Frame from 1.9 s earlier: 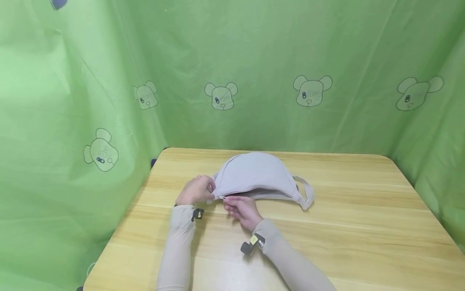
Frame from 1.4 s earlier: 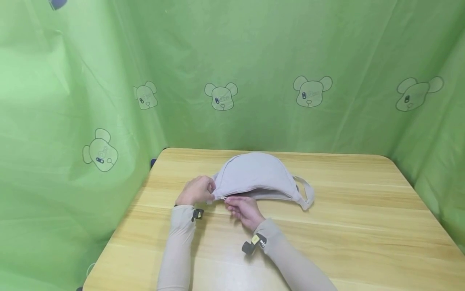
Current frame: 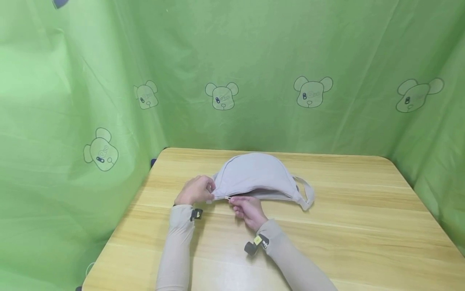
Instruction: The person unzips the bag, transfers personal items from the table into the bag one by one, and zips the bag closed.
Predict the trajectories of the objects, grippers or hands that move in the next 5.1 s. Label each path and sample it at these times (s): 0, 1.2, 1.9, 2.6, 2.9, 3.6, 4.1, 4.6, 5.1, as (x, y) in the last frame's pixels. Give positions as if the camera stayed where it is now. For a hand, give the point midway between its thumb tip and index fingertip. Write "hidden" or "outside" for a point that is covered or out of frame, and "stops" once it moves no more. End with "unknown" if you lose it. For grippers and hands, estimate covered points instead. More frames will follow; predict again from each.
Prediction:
left hand: (225, 194) (216, 190) stops
right hand: (241, 199) (232, 198) (229, 196) (230, 196) (229, 195) (231, 197) (231, 197) (233, 198) (235, 198)

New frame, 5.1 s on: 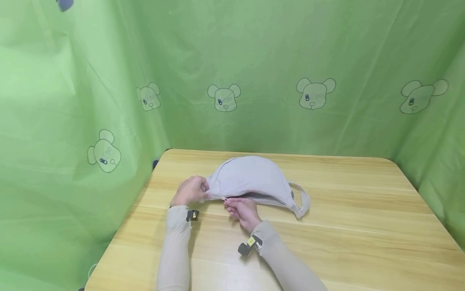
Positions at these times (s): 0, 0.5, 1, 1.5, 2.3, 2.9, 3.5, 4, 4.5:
right hand: (238, 200) (242, 201) (247, 201) (248, 200) (250, 200) (252, 200) (253, 200) stops

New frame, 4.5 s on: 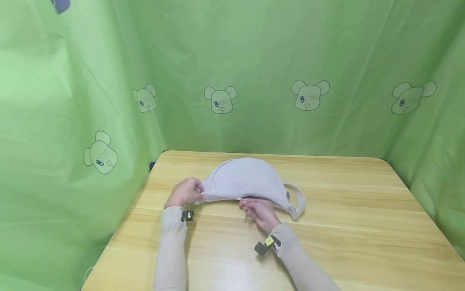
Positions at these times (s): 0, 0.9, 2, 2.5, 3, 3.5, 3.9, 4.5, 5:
right hand: (253, 200) (255, 200) (258, 201) (259, 201) (260, 201) (262, 202) (263, 202) (264, 202) (267, 202)

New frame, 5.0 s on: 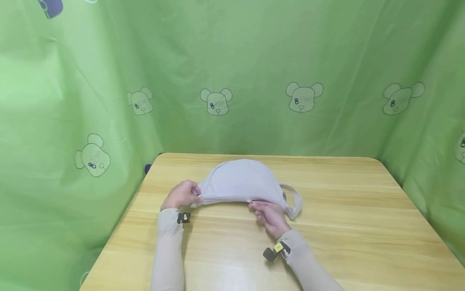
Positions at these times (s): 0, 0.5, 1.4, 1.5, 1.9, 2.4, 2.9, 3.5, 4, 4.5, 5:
right hand: (263, 203) (266, 203) (267, 204) (267, 205) (268, 204) (269, 204) (270, 205) (271, 205) (272, 205) (274, 205) (276, 205)

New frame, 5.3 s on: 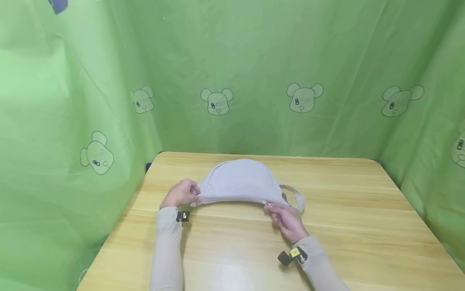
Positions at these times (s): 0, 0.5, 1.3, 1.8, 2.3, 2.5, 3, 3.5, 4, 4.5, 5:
light grey crescent shoulder bag: (240, 181) (240, 181) (241, 181) (241, 181) (242, 181) (241, 182) (241, 181) (243, 181) (254, 182) (259, 182) hidden
left hand: (212, 198) (212, 198) (212, 198) (212, 197) (212, 198) (212, 197) (213, 197) (214, 197) (225, 197) (230, 197) unknown
right hand: (279, 204) (280, 204) (281, 205) (281, 204) (284, 205) (288, 205) (292, 206) (294, 205) (306, 206) (312, 207) unknown

